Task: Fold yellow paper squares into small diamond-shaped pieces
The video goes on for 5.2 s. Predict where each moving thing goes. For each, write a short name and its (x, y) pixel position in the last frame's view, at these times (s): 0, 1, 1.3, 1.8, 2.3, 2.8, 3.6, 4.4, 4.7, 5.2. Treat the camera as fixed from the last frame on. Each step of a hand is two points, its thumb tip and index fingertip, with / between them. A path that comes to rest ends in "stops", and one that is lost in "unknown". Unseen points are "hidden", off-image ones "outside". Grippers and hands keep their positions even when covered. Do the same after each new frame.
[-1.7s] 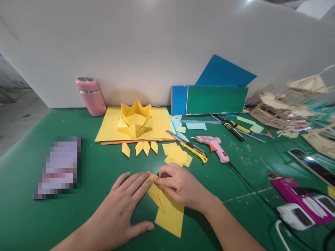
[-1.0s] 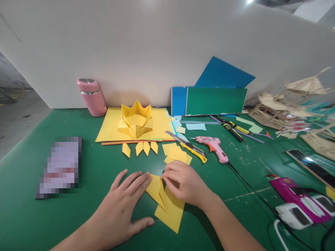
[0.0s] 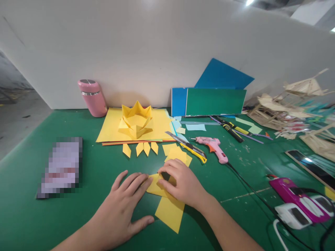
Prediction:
right hand: (160, 179)/(159, 176) (159, 178)/(161, 183) (160, 177)/(160, 182) (158, 180)/(157, 182) (158, 180)/(154, 184) (158, 180)/(155, 184) (158, 181)/(155, 184) (159, 181)/(156, 186) (158, 183)/(155, 184) (160, 183)/(158, 188)

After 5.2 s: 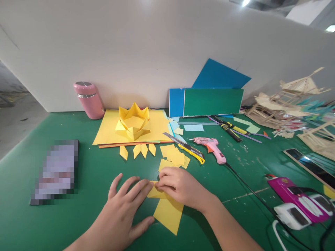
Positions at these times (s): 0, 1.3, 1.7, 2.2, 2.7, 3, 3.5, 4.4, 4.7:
left hand: (151, 214)/(156, 185) (152, 217)/(154, 189) (150, 216)/(153, 191) (150, 215)/(153, 191) (150, 216)/(154, 191) (151, 216)/(155, 185) (150, 214)/(154, 186) (146, 206)/(149, 190) (136, 205)/(149, 198)
right hand: (158, 186)/(156, 191) (162, 182)/(159, 185) (164, 178)/(165, 186) (163, 179)/(160, 187) (163, 180)/(157, 188) (164, 181)/(158, 188) (169, 178)/(159, 184) (158, 191)/(156, 188) (161, 181)/(158, 188)

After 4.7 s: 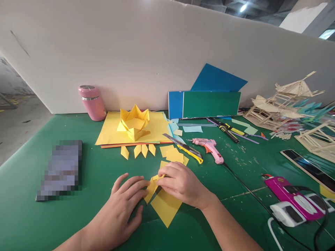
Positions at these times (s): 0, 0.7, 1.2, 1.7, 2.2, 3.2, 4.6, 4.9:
left hand: (137, 203)/(149, 196) (133, 196)/(143, 203) (138, 192)/(144, 197) (144, 193)/(141, 200) (144, 194)/(148, 201) (144, 196)/(147, 204) (149, 194)/(146, 199) (149, 191)/(151, 195)
right hand: (160, 179)/(158, 187) (153, 194)/(155, 199) (154, 193)/(160, 196) (156, 193)/(160, 195) (155, 193)/(158, 192) (156, 198)/(165, 202) (158, 188)/(159, 195) (156, 200)/(152, 196)

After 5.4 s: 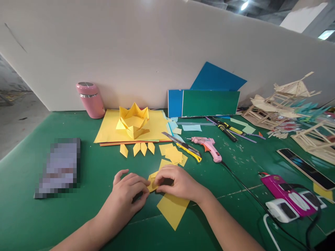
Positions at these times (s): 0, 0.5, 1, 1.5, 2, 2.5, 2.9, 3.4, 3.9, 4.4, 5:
left hand: (144, 188)/(146, 196) (148, 189)/(150, 197) (146, 191)/(149, 196) (145, 189)/(146, 188) (144, 189)/(151, 194) (136, 195)/(143, 205) (141, 195)/(152, 199) (142, 192)/(148, 199) (147, 191)/(149, 196) (145, 186)/(143, 191) (156, 176)/(147, 183)
right hand: (154, 190)/(155, 191) (155, 191)/(158, 195) (154, 191)/(156, 194) (154, 186)/(153, 189) (155, 184)/(154, 188) (154, 183)/(153, 188) (154, 184)/(152, 187) (159, 182)/(146, 177) (154, 186)/(151, 187) (150, 185)/(152, 189) (153, 177)/(157, 180)

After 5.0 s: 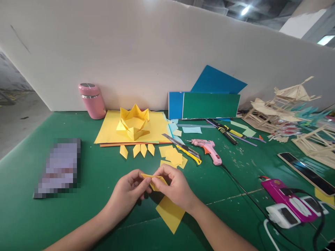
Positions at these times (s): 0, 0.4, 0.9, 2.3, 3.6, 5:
right hand: (152, 179)/(156, 183) (152, 183)/(158, 184) (152, 181)/(159, 184) (155, 180)/(153, 189) (154, 182)/(149, 184) (156, 181)/(150, 183)

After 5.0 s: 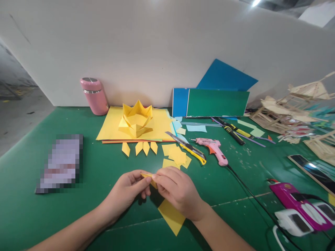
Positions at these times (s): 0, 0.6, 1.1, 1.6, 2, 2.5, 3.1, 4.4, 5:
left hand: (156, 178)/(153, 183) (155, 178)/(151, 186) (155, 176)/(152, 183) (156, 175)/(156, 182) (155, 178)/(157, 179) (152, 173)/(152, 178) (154, 174)/(151, 181) (154, 174)/(150, 192) (157, 178)/(153, 194)
right hand: (158, 180)/(152, 182) (158, 181)/(153, 187) (159, 180)/(151, 183) (158, 177)/(157, 184) (158, 175)/(160, 180) (157, 178)/(160, 181) (155, 180)/(160, 185) (161, 178)/(162, 182) (160, 173)/(158, 176)

